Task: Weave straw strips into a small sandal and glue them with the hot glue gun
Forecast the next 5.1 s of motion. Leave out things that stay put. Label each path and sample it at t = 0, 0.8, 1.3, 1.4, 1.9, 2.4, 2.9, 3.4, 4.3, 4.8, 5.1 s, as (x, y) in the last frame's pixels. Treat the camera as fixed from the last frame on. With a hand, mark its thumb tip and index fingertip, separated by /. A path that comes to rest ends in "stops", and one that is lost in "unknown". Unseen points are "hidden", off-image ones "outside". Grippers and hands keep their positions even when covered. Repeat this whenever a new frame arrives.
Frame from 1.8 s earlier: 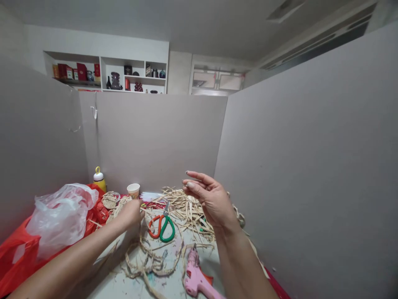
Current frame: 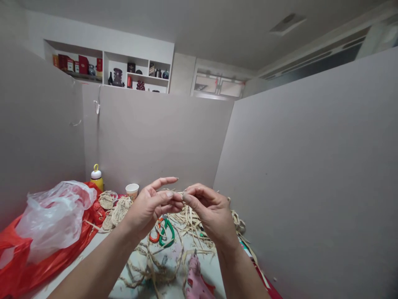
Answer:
left hand: (177, 192)/(176, 179) (170, 187)/(173, 183) (180, 202)/(185, 201) (177, 198)/(178, 206) (186, 202)/(184, 203) (178, 198)/(173, 200) (152, 181)/(150, 193) (144, 197)/(144, 192) unknown
right hand: (183, 195)/(184, 200) (193, 188)/(189, 200) (186, 197)/(176, 205) (182, 200)/(175, 205) (179, 202)/(185, 189) (172, 196)/(169, 170) (202, 225)/(193, 229) (207, 253)/(217, 263) (208, 255)/(222, 274) stops

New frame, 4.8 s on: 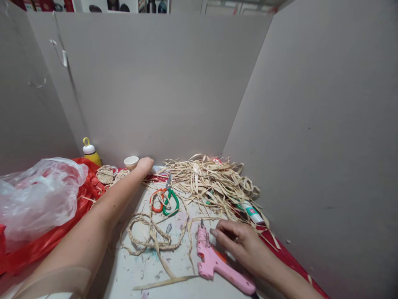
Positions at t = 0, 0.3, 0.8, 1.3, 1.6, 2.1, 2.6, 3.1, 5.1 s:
pink hot glue gun: (210, 259) (210, 259) (210, 259) (210, 263) (212, 256) (207, 241) (196, 214) (209, 228) (200, 249)
long translucent glue stick: hidden hidden (279, 212) (240, 298) (249, 298) outside outside outside outside
right hand: (212, 229)/(228, 247) (216, 228)/(229, 245) (254, 234)/(227, 202) (230, 285)/(223, 260) (230, 272)/(228, 264) (219, 263)/(223, 248) (333, 279)/(262, 221) (276, 275)/(289, 277) (256, 292)/(262, 263)

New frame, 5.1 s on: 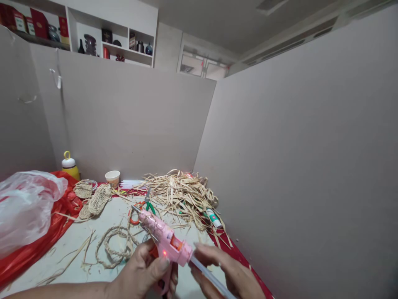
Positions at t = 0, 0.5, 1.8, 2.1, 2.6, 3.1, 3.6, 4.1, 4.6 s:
pink hot glue gun: (165, 239) (175, 254) (177, 254) (168, 239) (171, 246) (175, 254) (175, 255) (173, 247) (219, 232)
long translucent glue stick: (213, 281) outside outside (216, 286) outside outside outside (217, 278) (258, 271)
left hand: (167, 260)/(173, 268) (179, 273)/(174, 284) (181, 270)/(174, 284) (171, 248)/(175, 264) (173, 259)/(178, 286) (176, 268)/(180, 295) (175, 267)/(181, 287) (179, 270)/(179, 277) (156, 245)/(159, 248)
right hand: (199, 265)/(199, 239) (205, 268)/(195, 248) (193, 254)/(187, 243) (188, 260)/(194, 233) (197, 275)/(194, 266) (192, 298)/(195, 256) (186, 285)/(189, 262) (171, 271)/(169, 283) (206, 229)/(203, 235)

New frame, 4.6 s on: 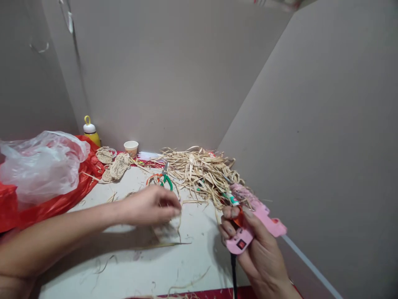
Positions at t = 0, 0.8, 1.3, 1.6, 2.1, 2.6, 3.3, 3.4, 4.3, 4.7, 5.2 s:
pink hot glue gun: (256, 216) (263, 147) (211, 173) (199, 175) (237, 169) (238, 176) (227, 177) (221, 178) (207, 188) (199, 193) (196, 194)
long translucent glue stick: (312, 267) (342, 200) (268, 207) (245, 210) (301, 223) (298, 228) (282, 226) (269, 227) (241, 235) (229, 237) (228, 241)
braided straw rope: (146, 228) (146, 210) (145, 206) (145, 208) (160, 212) (175, 203) (160, 211) (162, 215) (169, 187) (157, 221) (157, 222)
left hand: (179, 216)/(180, 218) (146, 178)/(144, 174) (152, 177)/(150, 173) (157, 167)/(156, 164) (191, 167)/(187, 162) (201, 180)/(195, 179) (171, 153)/(173, 145) (173, 160)/(176, 152) (213, 239)/(222, 249) (171, 164)/(175, 160) (175, 172)/(177, 181)
right hand: (240, 210)/(232, 214) (240, 140)/(235, 154) (196, 171)/(196, 176) (183, 174)/(186, 177) (210, 169)/(207, 168) (205, 177)/(203, 180) (201, 177)/(198, 178) (197, 180)/(195, 181) (188, 188)/(189, 191) (183, 190)/(184, 187) (183, 192)/(186, 196)

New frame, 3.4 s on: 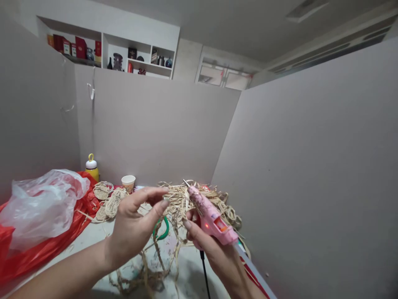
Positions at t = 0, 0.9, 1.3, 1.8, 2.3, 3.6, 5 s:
pink hot glue gun: (209, 218) (197, 228) (191, 233) (189, 234) (191, 233) (217, 215) (220, 217)
long translucent glue stick: (255, 271) (232, 282) (222, 286) (222, 291) (225, 292) (285, 275) (268, 264)
braided straw rope: (155, 257) (162, 226) (150, 264) (150, 266) (152, 274) (179, 230) (163, 238)
left hand: (165, 200)/(168, 193) (198, 281)/(206, 291) (163, 205)/(166, 201) (166, 211)/(167, 220) (174, 221)/(181, 218) (184, 287)/outside (177, 209)/(178, 217)
right hand: (187, 219)/(187, 220) (180, 228)/(182, 231) (176, 230)/(177, 226) (176, 232)/(179, 237) (175, 231)/(179, 236) (194, 221)/(191, 222) (197, 222)/(198, 217)

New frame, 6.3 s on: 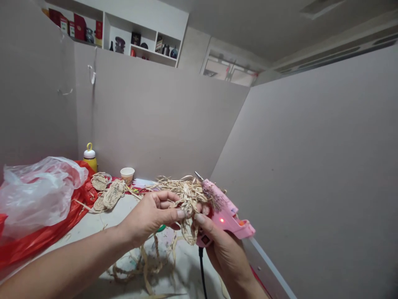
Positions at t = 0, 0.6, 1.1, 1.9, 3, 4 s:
pink hot glue gun: (223, 213) (243, 214) (228, 210) (211, 217) (224, 230) (231, 242)
long translucent glue stick: (271, 267) (299, 271) (298, 271) (287, 281) outside outside
braided straw rope: (168, 234) (148, 249) (155, 256) (167, 280) (163, 261) (175, 255)
left hand: (190, 214)/(181, 205) (182, 206)/(177, 199) (181, 205)/(181, 200) (202, 234)/(195, 239) (175, 241)/(178, 237) (161, 189)/(159, 184)
right hand: (197, 213)/(198, 210) (213, 209)/(214, 215) (219, 205)/(207, 212) (206, 220)/(189, 226) (205, 227)/(205, 229) (213, 252)/(212, 249)

